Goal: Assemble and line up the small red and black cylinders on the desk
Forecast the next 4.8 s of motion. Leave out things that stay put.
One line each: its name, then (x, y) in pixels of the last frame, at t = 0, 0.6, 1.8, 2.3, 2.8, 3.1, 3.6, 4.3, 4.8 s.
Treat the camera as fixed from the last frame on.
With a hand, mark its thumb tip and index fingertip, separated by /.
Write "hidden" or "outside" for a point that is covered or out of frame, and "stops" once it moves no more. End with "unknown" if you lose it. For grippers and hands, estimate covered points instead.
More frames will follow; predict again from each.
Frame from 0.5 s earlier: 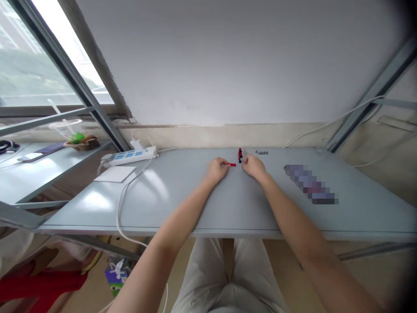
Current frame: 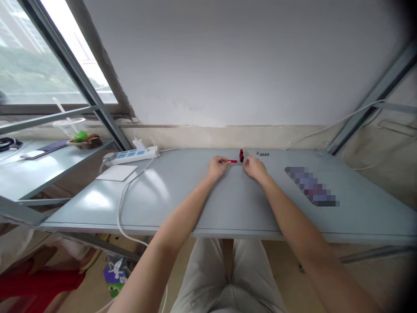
small red cylinder: (233, 162) (234, 163) (212, 155) stops
small black cylinder: (241, 160) (241, 160) (241, 160) (241, 160) (241, 160) (241, 160) (237, 162) stops
left hand: (230, 162)/(229, 162) (232, 164)/(231, 164) (213, 158)/(213, 160) (213, 160)/(211, 158) (235, 164)/(238, 158) (240, 166)/(241, 155) (235, 162)/(235, 161) (229, 162)/(227, 163) (230, 162)/(229, 162)
right hand: (246, 166)/(244, 165) (239, 167)/(235, 163) (237, 165)/(235, 163) (241, 163)/(239, 163) (249, 164)/(252, 166) (247, 164)/(251, 164) (245, 164)/(248, 163) (246, 164)/(245, 163) (245, 164)/(244, 162)

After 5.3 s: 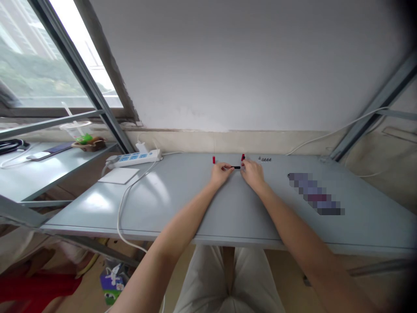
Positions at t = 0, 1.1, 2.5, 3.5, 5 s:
small black cylinder: (237, 168) (220, 161) stops
small red cylinder: (243, 162) (243, 162) (240, 164) (232, 166) (235, 168)
left hand: (233, 168)/(232, 168) (208, 158)/(211, 160) (238, 165)/(238, 164) (229, 169)/(228, 168) (231, 168)/(231, 166)
right hand: (243, 169)/(241, 166) (220, 166)/(221, 166) (245, 174)/(245, 167) (242, 173)/(242, 169) (238, 172)/(237, 170)

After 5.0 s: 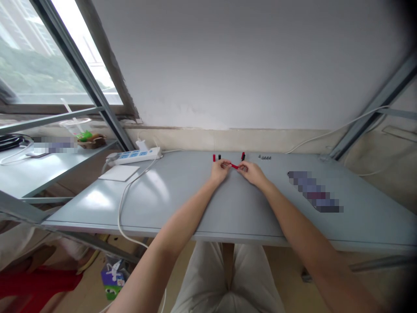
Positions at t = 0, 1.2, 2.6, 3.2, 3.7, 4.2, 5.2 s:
small red cylinder: (235, 166) (224, 158) stops
small black cylinder: (243, 158) (243, 158) (241, 160) (237, 163) (236, 161) (239, 163) (238, 166)
left hand: (231, 166)/(231, 164) (216, 158)/(218, 160) (238, 162)/(239, 158) (234, 165)/(233, 166) (233, 163)/(231, 163) (235, 164)/(234, 163) (235, 165)/(235, 162)
right hand: (238, 170)/(237, 168) (224, 163)/(225, 162) (246, 167)/(244, 163) (245, 167)/(243, 163) (250, 157)/(248, 159) (244, 159)/(244, 163) (240, 170)/(238, 168)

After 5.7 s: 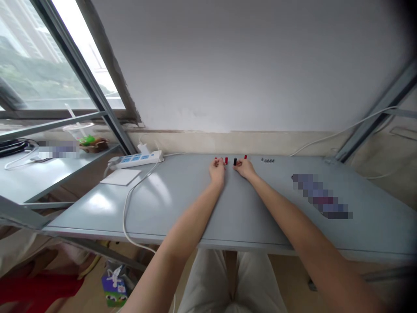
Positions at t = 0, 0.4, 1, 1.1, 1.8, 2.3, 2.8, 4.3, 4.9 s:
small red cylinder: (246, 157) (246, 157) (246, 157) (246, 157) (247, 159) (241, 169) (236, 166) (238, 162) (238, 161)
left hand: (221, 159)/(224, 161) (222, 160)/(224, 162) (238, 175)/(240, 178) (238, 175)/(240, 178) (238, 176)/(240, 178) (238, 173)/(240, 165) (233, 166)/(234, 164) (235, 168)/(238, 171) (235, 174)/(236, 176)
right hand: (234, 168)/(234, 166) (232, 166)/(233, 165) (252, 166)/(255, 165) (249, 165)/(254, 164) (246, 163)/(247, 164) (241, 171)/(241, 172) (245, 170)/(243, 170) (238, 167)/(238, 166) (240, 172)/(242, 167)

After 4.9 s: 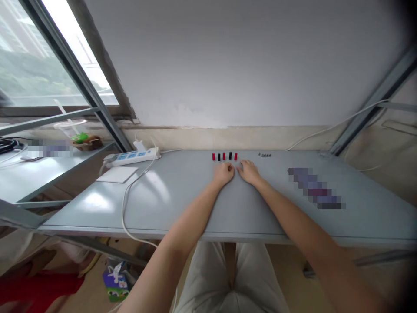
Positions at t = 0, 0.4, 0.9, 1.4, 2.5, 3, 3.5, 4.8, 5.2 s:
small red cylinder: (236, 156) (236, 156) (236, 156) (236, 156) (236, 156) (235, 157) (237, 160) (233, 162) (237, 166)

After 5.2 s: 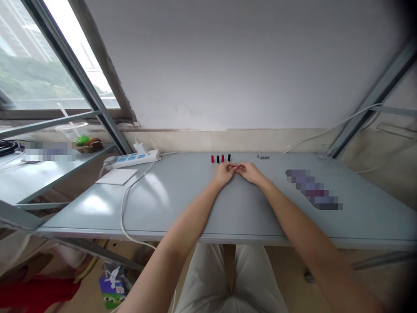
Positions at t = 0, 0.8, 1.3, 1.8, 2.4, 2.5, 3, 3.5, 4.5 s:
small black cylinder: (229, 157) (229, 157) (229, 157) (229, 157) (231, 161) (232, 162) (234, 165) (235, 161) (233, 162)
small red cylinder: (236, 168) (240, 155) stops
left hand: (235, 168)/(236, 168) (233, 170)/(236, 172) (233, 171)/(236, 172) (234, 169)/(235, 163) (229, 163)/(230, 156) (229, 161)/(231, 159) (229, 165)/(232, 164) (229, 162)/(231, 161) (226, 161)/(229, 163)
right hand: (236, 171)/(235, 171) (239, 158)/(240, 159) (241, 160)/(241, 160) (244, 165)/(246, 165) (244, 166)/(244, 169) (244, 166)/(244, 169) (241, 165)/(239, 170) (241, 159)/(239, 166) (239, 161)/(238, 164)

